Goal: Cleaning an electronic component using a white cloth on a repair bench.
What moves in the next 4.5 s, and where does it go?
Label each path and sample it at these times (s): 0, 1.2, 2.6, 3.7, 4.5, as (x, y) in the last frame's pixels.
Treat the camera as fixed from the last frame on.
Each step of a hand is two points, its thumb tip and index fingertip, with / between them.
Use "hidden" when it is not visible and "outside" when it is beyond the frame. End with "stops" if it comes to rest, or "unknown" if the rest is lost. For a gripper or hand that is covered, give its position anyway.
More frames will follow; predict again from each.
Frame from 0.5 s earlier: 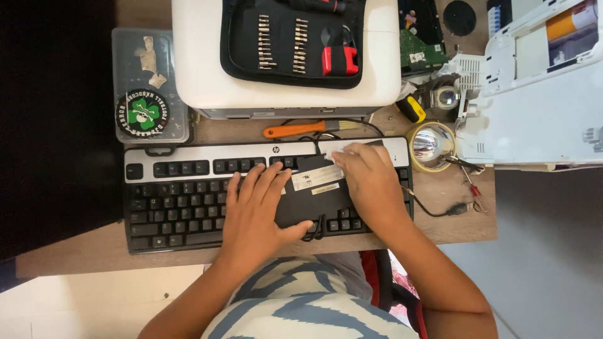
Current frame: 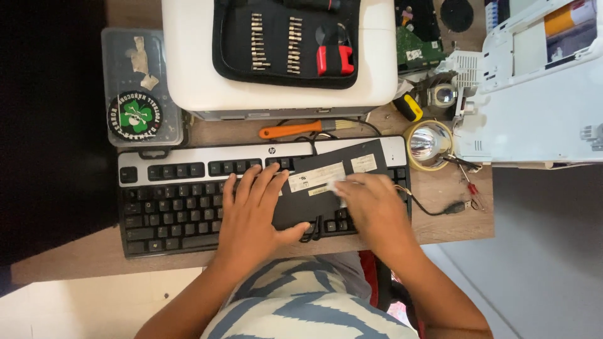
crumpled white cloth: (334, 186) (290, 196) (394, 173) (348, 178) (356, 162)
right hand: (346, 194)/(337, 186) (300, 204)/(297, 195) (393, 172)/(393, 166) (357, 185)/(350, 183) (356, 164)/(354, 158)

